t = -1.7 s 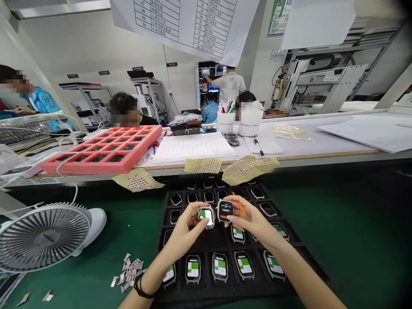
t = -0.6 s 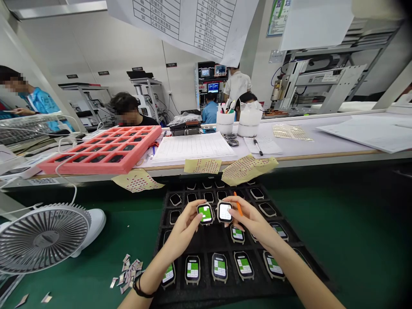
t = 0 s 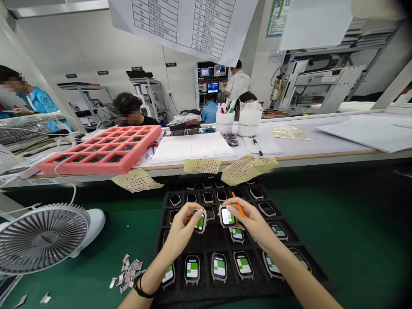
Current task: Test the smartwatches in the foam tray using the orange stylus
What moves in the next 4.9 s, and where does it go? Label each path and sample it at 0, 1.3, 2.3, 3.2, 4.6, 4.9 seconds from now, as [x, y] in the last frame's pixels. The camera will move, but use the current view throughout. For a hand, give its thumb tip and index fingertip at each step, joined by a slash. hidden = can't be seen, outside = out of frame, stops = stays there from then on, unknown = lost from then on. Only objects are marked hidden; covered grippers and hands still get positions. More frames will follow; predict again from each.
square smartwatch body: [200, 221] [204, 214] [198, 219] [200, 220] [201, 219] [210, 225]
left hand: [202, 209]/[203, 212] [205, 214]/[205, 204] [200, 206]/[202, 210] [202, 208]/[204, 211] [203, 211]/[204, 210] [211, 232]/[212, 212]

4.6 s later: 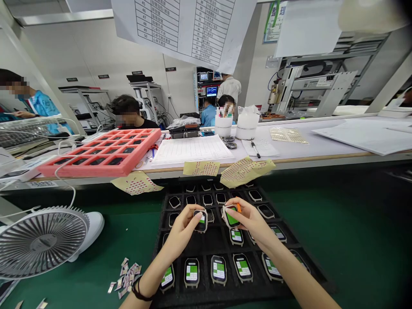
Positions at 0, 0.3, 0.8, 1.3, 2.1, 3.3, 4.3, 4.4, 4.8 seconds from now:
orange stylus: [239, 208] [233, 211] [225, 219] [227, 225] [258, 214] [275, 244] [268, 244] [267, 246] [252, 223]
square smartwatch body: [201, 221] [210, 227] [206, 233] [208, 238] [205, 232] [207, 236] [209, 234] [209, 234] [213, 232]
square smartwatch body: [231, 216] [224, 221] [215, 227] [219, 234] [214, 228] [216, 233] [217, 230] stops
left hand: [203, 213]/[204, 212] [211, 234]/[212, 214] [206, 234]/[216, 220] [211, 239]/[219, 222] [212, 236]/[213, 216] [213, 242]/[213, 217] [211, 240]/[213, 215] [210, 240]/[212, 215] [212, 237]/[215, 217]
right hand: [226, 208]/[226, 208] [225, 209]/[219, 210] [214, 230]/[209, 217] [221, 239]/[212, 220] [247, 215]/[235, 214] [268, 237]/[245, 241] [261, 238]/[239, 243] [258, 238]/[237, 242] [240, 223]/[238, 227]

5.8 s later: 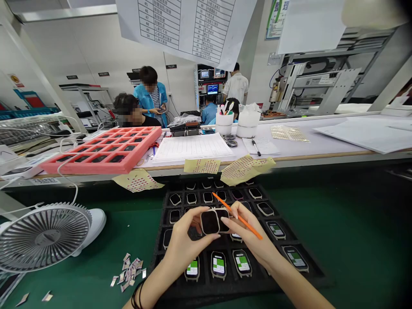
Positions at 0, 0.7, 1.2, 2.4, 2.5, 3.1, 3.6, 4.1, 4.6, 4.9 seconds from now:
orange stylus: [237, 215] [217, 222] [259, 218] [251, 201] [246, 200] [240, 204] [238, 205] stops
square smartwatch body: [210, 222] [191, 237] [193, 242] stops
square smartwatch body: [223, 221] [211, 232] hidden [216, 235] stops
square smartwatch body: [236, 235] [237, 236] [238, 237] [216, 220] [214, 221] [209, 220] [209, 219] [208, 218] [205, 216] [205, 216]
square smartwatch body: [253, 231] [253, 231] [254, 232] [237, 208] [235, 210] [226, 211] [226, 212] [226, 213] [222, 211] [222, 211]
left hand: [215, 231]/[208, 209] [193, 242]/[194, 228] [236, 238]/[230, 229] [221, 215]/[217, 208] [219, 221]/[216, 209] [212, 215]/[214, 210] [208, 212]/[213, 208] [206, 210]/[211, 208] [211, 215]/[211, 205] [212, 219]/[211, 205]
right hand: [225, 217]/[238, 221] [209, 228]/[217, 229] [253, 217]/[253, 223] [236, 203]/[231, 198] [233, 200]/[228, 199] [228, 208]/[222, 202] [225, 209]/[221, 205] [229, 206]/[222, 204] [225, 213]/[219, 203] [223, 215]/[219, 204]

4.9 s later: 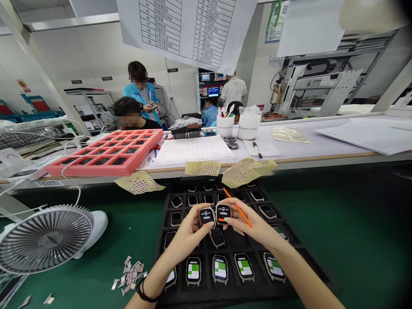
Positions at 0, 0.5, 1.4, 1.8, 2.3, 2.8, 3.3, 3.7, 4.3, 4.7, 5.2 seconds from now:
square smartwatch body: [206, 218] [208, 220] [206, 226] [207, 221] [208, 219] [206, 220] [207, 220] [203, 223] [206, 217] [207, 215] [204, 214]
square smartwatch body: [223, 214] [226, 216] [230, 220] [230, 217] [229, 218] [227, 214] [228, 216] [228, 217] [226, 213] stops
left hand: [214, 221]/[212, 207] [212, 216]/[214, 208] [211, 213]/[214, 217] [212, 217]/[213, 208] [207, 213]/[212, 207] [209, 213]/[212, 207] [213, 220]/[213, 209] [209, 214]/[210, 214] [212, 218]/[212, 205] [206, 213]/[208, 200] [205, 210]/[207, 200]
right hand: [225, 217]/[220, 206] [226, 213]/[222, 207] [227, 209]/[225, 213] [226, 208]/[225, 210] [225, 212]/[224, 210] [225, 215]/[223, 208] [224, 218]/[224, 209] [227, 206]/[223, 210] [225, 219]/[224, 207] [227, 213]/[224, 204] [228, 216]/[223, 201]

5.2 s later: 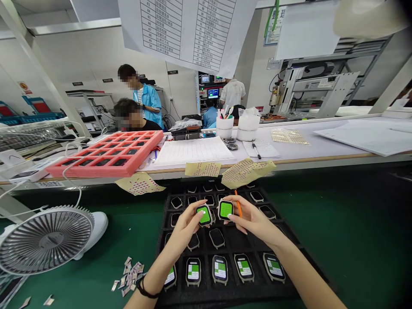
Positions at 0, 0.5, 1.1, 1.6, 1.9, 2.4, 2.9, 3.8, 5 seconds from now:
orange stylus: [238, 204] [237, 205] [227, 222] [229, 230] [227, 231] [232, 220] [272, 232] stops
square smartwatch body: [204, 215] [202, 215] [215, 233] [216, 247] [216, 249] [214, 242] [210, 233] stops
square smartwatch body: [226, 210] [225, 212] [220, 227] [224, 242] [224, 243] [221, 238] [219, 230] stops
left hand: [205, 210]/[207, 201] [206, 212]/[206, 201] [209, 233]/[221, 217] [218, 251]/[225, 228] [222, 255]/[227, 229] [217, 246]/[221, 223] [213, 238]/[214, 215] stops
right hand: [228, 216]/[223, 201] [227, 216]/[222, 203] [217, 230]/[211, 209] [223, 247]/[212, 227] [223, 257]/[210, 230] [224, 236]/[217, 214] [271, 226]/[244, 236] [263, 227]/[242, 237] [267, 225]/[246, 237]

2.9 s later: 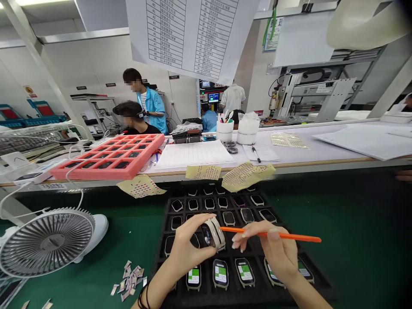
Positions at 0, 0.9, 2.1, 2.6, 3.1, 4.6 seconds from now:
right hand: [270, 229]/[243, 238] [262, 230]/[242, 239] [266, 228]/[245, 239] [264, 230]/[244, 241] [263, 229]/[243, 240] [261, 227]/[242, 240]

